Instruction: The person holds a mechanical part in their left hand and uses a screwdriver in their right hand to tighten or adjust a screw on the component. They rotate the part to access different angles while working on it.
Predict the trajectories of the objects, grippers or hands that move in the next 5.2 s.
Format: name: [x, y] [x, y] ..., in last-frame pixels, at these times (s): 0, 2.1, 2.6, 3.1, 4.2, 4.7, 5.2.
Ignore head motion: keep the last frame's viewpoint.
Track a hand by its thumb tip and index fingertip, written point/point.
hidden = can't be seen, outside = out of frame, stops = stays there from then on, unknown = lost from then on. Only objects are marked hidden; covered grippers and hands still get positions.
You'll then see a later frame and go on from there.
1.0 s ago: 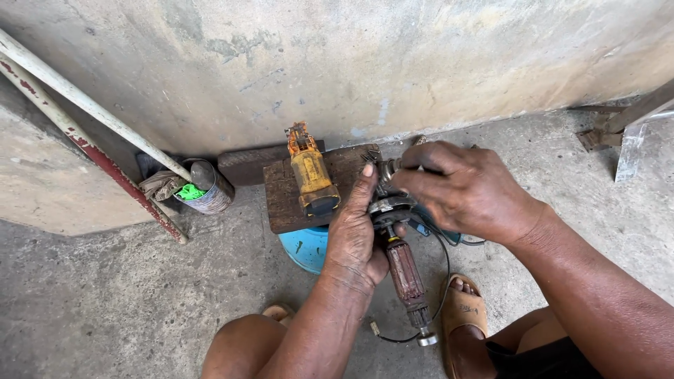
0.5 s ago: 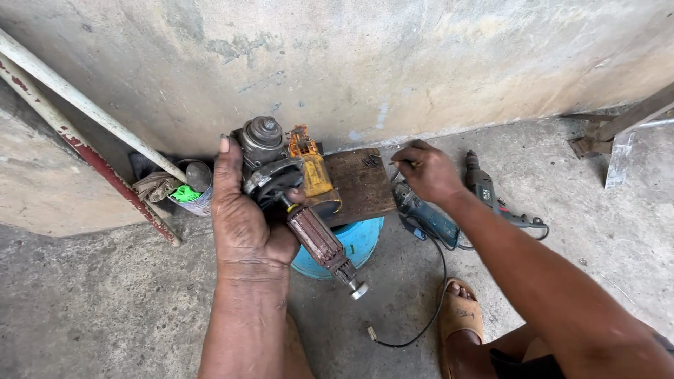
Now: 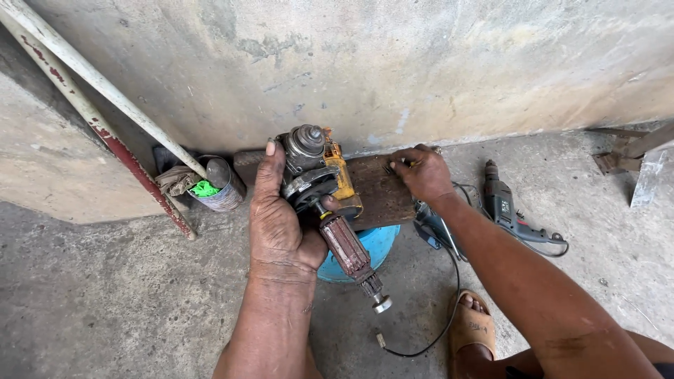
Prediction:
grinder gear head with armature: [316, 192] [440, 242] [435, 233] [409, 219] [369, 205] [362, 205] [360, 196]
yellow and black screwdriver: hidden hidden hidden [584, 162] [546, 245] [524, 241] [535, 236]
left hand: [278, 138]/[298, 152] [433, 198]/[436, 194] [427, 196]/[425, 192] [391, 188]/[387, 177] [380, 187]/[368, 167] [373, 182]/[358, 162] [369, 175]/[353, 154]

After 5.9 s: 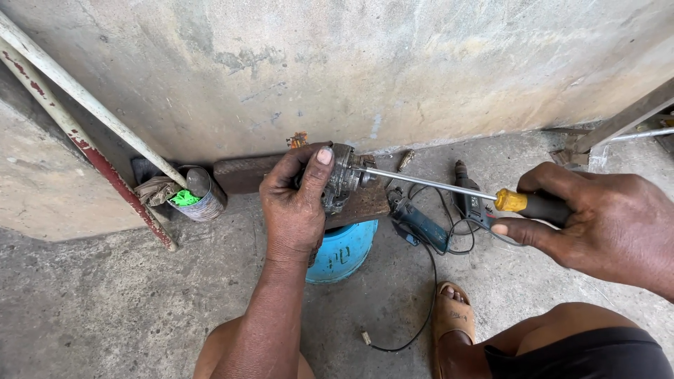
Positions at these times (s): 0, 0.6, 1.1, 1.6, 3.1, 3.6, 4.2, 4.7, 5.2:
right hand: [503, 231]/[522, 198] [507, 221]/[521, 206] [508, 229]/[520, 198] [501, 231]/[535, 186] [510, 221]/[519, 194] [508, 227]/[523, 193] [507, 225]/[532, 178] [513, 217]/[522, 190] [519, 216]/[520, 186]

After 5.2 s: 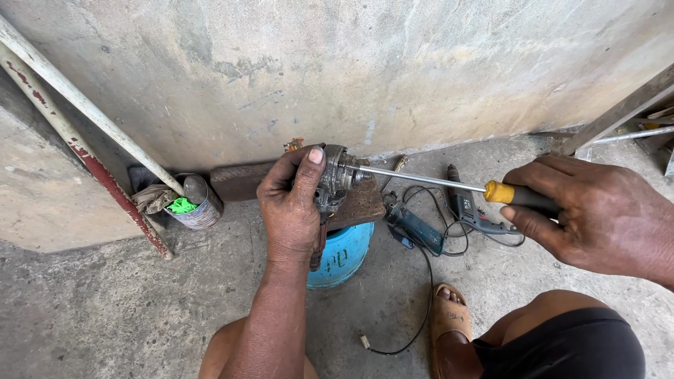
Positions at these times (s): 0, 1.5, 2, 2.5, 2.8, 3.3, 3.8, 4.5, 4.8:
grinder gear head with armature: [332, 188] [334, 188] [334, 188] [337, 189] [340, 189] [342, 192] [375, 207] [394, 218] [393, 219]
yellow and black screwdriver: [480, 189] [484, 187] [483, 190] [484, 189] [489, 188] [490, 187] [436, 173] [430, 189] [424, 195]
left hand: [315, 156]/[318, 154] [317, 158]/[320, 155] [316, 157]/[320, 155] [321, 158]/[324, 158] [326, 158]/[330, 164] [326, 161]/[331, 161] [365, 169]/[368, 180] [387, 187]/[385, 192] [386, 187]/[384, 192]
right hand: [510, 215]/[509, 186] [509, 214]/[514, 179] [506, 214]/[514, 181] [491, 206]/[509, 183] [489, 212]/[501, 176] [488, 200]/[507, 171] [416, 186]/[416, 178] [408, 202]/[413, 203] [407, 204]/[410, 200]

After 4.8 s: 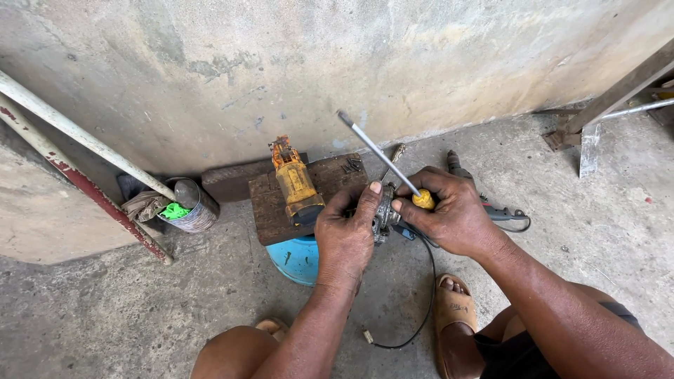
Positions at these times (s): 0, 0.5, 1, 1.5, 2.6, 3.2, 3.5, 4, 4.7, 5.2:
right hand: [397, 200]/[399, 195] [399, 201]/[403, 197] [404, 209]/[406, 202] [404, 208]/[407, 199] [406, 202]/[404, 185] [401, 202]/[397, 183] [402, 200]/[403, 182] [403, 194]/[399, 184] stops

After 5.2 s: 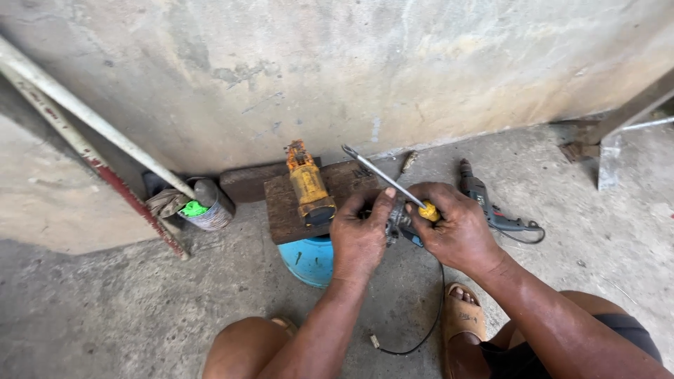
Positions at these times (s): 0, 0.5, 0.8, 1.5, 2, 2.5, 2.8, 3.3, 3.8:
grinder gear head with armature: [396, 219] [407, 203] [424, 198] [405, 209] [398, 207] [394, 208] [394, 207] [389, 208] [384, 204]
yellow and black screwdriver: [419, 204] [430, 178] [451, 168] [430, 197] [425, 189] [419, 191] [428, 182] [416, 187] [418, 179]
left hand: [393, 188]/[389, 193] [401, 181]/[400, 182] [414, 183]/[408, 176] [398, 184]/[396, 191] [390, 180]/[386, 186] [381, 179]/[380, 183] [380, 179]/[380, 183] [375, 179]/[375, 184] [373, 179]/[372, 182]
right hand: [406, 203]/[405, 191] [424, 189]/[427, 177] [438, 182]/[437, 171] [417, 198]/[415, 192] [410, 192]/[409, 182] [405, 191]/[407, 188] [408, 191]/[408, 189] [398, 192]/[402, 190] [398, 190]/[399, 190]

